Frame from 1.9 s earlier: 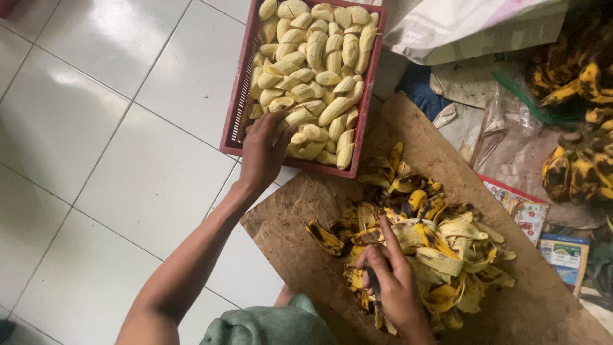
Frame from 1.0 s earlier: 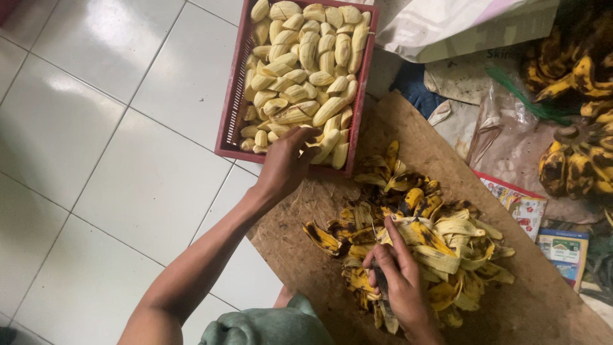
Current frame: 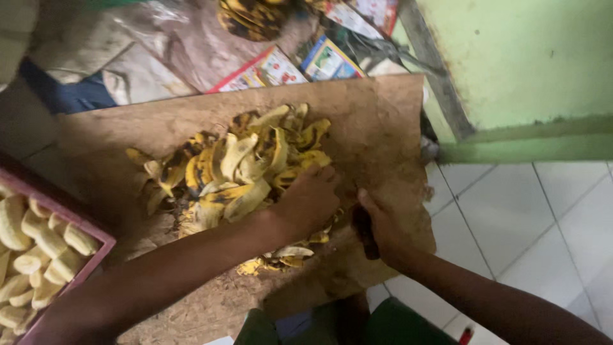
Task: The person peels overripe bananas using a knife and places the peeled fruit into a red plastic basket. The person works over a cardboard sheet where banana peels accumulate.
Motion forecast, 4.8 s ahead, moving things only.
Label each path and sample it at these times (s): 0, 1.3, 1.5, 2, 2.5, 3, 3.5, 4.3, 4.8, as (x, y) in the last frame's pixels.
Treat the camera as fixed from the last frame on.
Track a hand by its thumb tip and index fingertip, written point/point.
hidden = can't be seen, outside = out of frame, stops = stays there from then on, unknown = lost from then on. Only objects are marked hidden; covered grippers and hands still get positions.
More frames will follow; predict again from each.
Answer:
small knife with dark handle: (364, 226) (355, 235) (353, 232) (352, 233) (335, 183) (299, 232) (203, 268) (156, 307) (133, 310)
short banana: hidden (284, 195) (298, 201) (306, 209) (280, 233) (251, 234) (101, 262) (83, 292) (33, 298)
left hand: (313, 214)/(315, 207) (293, 213)/(284, 183) (298, 218)/(294, 190) (304, 224)/(306, 194) (279, 246)/(283, 225) (242, 250)/(232, 224) (88, 279)/(105, 234) (77, 315)/(94, 266) (15, 308)/(47, 272)
right hand: (363, 192)/(354, 208) (349, 195)/(339, 223) (349, 200)/(335, 199) (342, 213)/(315, 196) (323, 152)/(311, 148) (285, 224)/(280, 238) (186, 248)/(172, 223) (129, 306)/(118, 255) (97, 310)/(90, 267)

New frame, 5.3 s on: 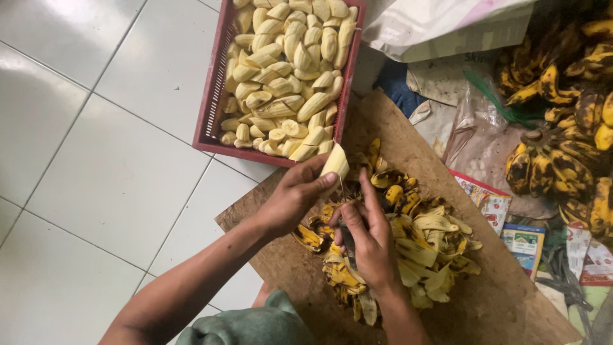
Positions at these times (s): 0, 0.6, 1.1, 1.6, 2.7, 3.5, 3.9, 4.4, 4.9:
small knife with dark handle: (347, 228) (335, 233) (338, 225) (336, 230) outside outside (437, 341) outside (443, 312)
short banana: (333, 168) (326, 183) (324, 162) (327, 183) hidden hidden hidden hidden hidden
small blackened banana: hidden hidden hidden hidden hidden (457, 317) (445, 307) (424, 266) (428, 282)
left hand: (334, 175)/(346, 159) (325, 174)/(337, 167) (323, 171)/(332, 150) (324, 192)/(334, 170) (421, 213)/(439, 213) (442, 328)/(474, 316) (440, 315)/(468, 309) (420, 279)/(429, 259) (409, 299)/(429, 276)
right hand: (349, 207)/(362, 173) (334, 202)/(341, 172) (340, 200)/(353, 168) (330, 201)/(341, 174) (540, 336)/(509, 312) outside/(445, 336) (435, 339)/(443, 320) (494, 329)/(459, 319) (430, 299)/(427, 299)

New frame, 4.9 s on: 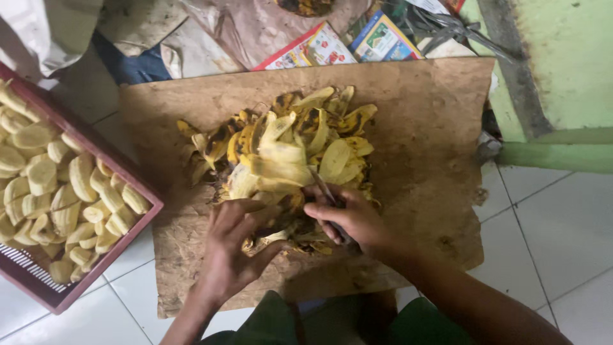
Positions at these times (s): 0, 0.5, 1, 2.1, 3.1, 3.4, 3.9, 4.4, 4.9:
small knife with dark handle: (331, 207) (321, 224) (329, 224) (309, 230) (248, 263) (253, 266) (250, 259) (243, 264) (239, 284)
small blackened banana: (281, 213) (278, 204) (277, 202) (267, 201) (213, 220) (206, 229) (198, 221) (202, 236) (210, 253)
left hand: (283, 241)/(272, 211) (280, 213)/(272, 191) (280, 219)/(271, 195) (276, 218)/(261, 189) (198, 229)/(205, 204) (186, 232)/(203, 207) (201, 234)/(207, 211) (203, 251)/(214, 220) (191, 256)/(209, 247)
right hand: (308, 214)/(314, 211) (314, 200)/(305, 226) (315, 202)/(295, 191) (306, 192)/(296, 219) (238, 240)/(227, 205) (241, 232)/(232, 242) (236, 235)/(228, 206) (232, 237)/(222, 240) (223, 266)/(213, 255)

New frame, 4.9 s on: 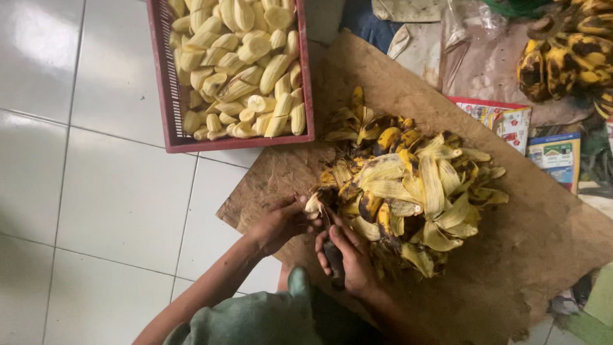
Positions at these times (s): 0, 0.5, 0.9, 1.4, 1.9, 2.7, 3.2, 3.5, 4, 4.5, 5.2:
small knife with dark handle: (331, 249) (341, 255) (330, 257) (324, 256) (320, 255) (330, 258) (360, 272) (446, 275) (506, 257) (507, 253) (497, 260)
small blackened banana: (313, 204) (321, 214) (312, 213) (314, 214) (311, 214) (287, 203) hidden hidden hidden hidden hidden
wide fused banana cluster: hidden hidden hidden hidden hidden hidden hidden hidden (473, 193) (500, 209) (489, 216)
left hand: (302, 195)/(312, 199) (320, 225)/(320, 209) (314, 223)/(318, 207) (318, 223)/(320, 207) (314, 222)/(319, 208) (292, 212)/(289, 195) (258, 140)/(253, 119) (423, 145)/(438, 139) (470, 207)/(503, 167) (472, 230)/(527, 184) (471, 246)/(518, 182)
right hand: (335, 226)/(322, 209) (351, 234)/(335, 236) (331, 241)/(334, 218) (324, 237)/(334, 210) (320, 233)/(326, 212) (330, 235)/(328, 233) (352, 282)/(357, 267) (434, 267)/(427, 241) (525, 244)/(517, 221) (536, 246)/(495, 234) (502, 266)/(505, 227)

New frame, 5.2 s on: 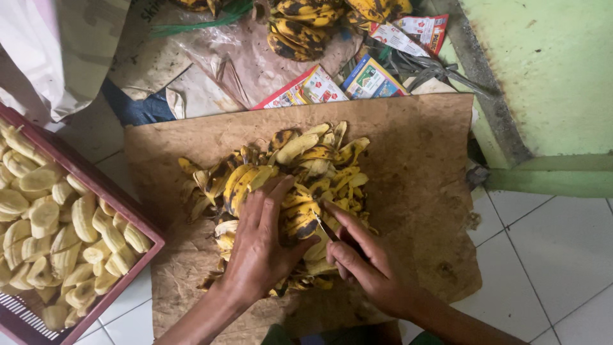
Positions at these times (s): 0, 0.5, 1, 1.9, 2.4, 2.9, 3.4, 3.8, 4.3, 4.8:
small knife with dark handle: (335, 240) (324, 233) (324, 236) (353, 228) (285, 228) (307, 221) (294, 168) (262, 193) (261, 197) (225, 235)
wide fused banana cluster: (299, 215) (300, 220) (297, 221) (236, 222) (246, 235) (239, 236) (223, 223) (215, 232) (217, 259) (166, 272)
slender peeled banana: hidden hidden hidden hidden hidden hidden hidden hidden (212, 226) (95, 276)
left hand: (313, 242)/(288, 177) (310, 244)/(288, 187) (312, 242)/(287, 194) (256, 242)/(205, 202) (271, 253)/(234, 199) (260, 261)/(234, 198) (235, 252)/(209, 208) (210, 246)/(183, 209) (194, 247)/(196, 231) (110, 283)/(113, 236)
right hand: (336, 245)/(328, 204) (325, 241)/(318, 209) (321, 231)/(319, 218) (350, 199)/(342, 200) (285, 241)/(260, 201) (281, 211)/(255, 194) (263, 146)/(258, 127) (250, 226)/(243, 198) (242, 230)/(236, 208) (196, 253)/(191, 209)

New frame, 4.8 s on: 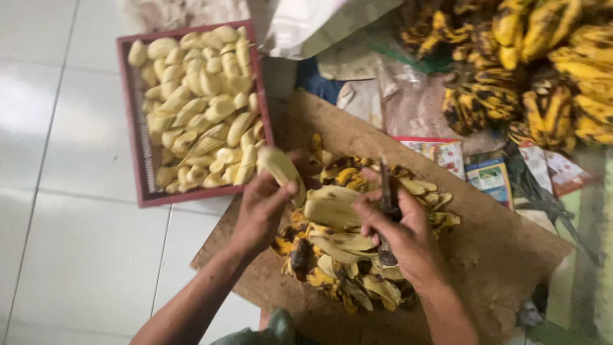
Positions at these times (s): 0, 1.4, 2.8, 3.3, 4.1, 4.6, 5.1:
small knife with dark handle: (386, 211) (356, 246) (330, 247) (319, 251) (308, 253) (322, 251) (358, 271)
slender peeled banana: (282, 174) (308, 203) (307, 204) (309, 206) (300, 204) (308, 214) (249, 163)
left hand: (298, 186)/(302, 157) (298, 215)/(315, 189) (305, 209)/(316, 193) (305, 214)/(319, 204) (294, 196)/(311, 198) (302, 209)/(316, 212) (240, 146)/(256, 148)
right hand: (364, 208)/(365, 177) (359, 262)/(358, 218) (332, 237)/(339, 200) (321, 237)/(332, 200) (309, 249)/(317, 210) (305, 255)/(312, 232) (336, 269)/(351, 223)

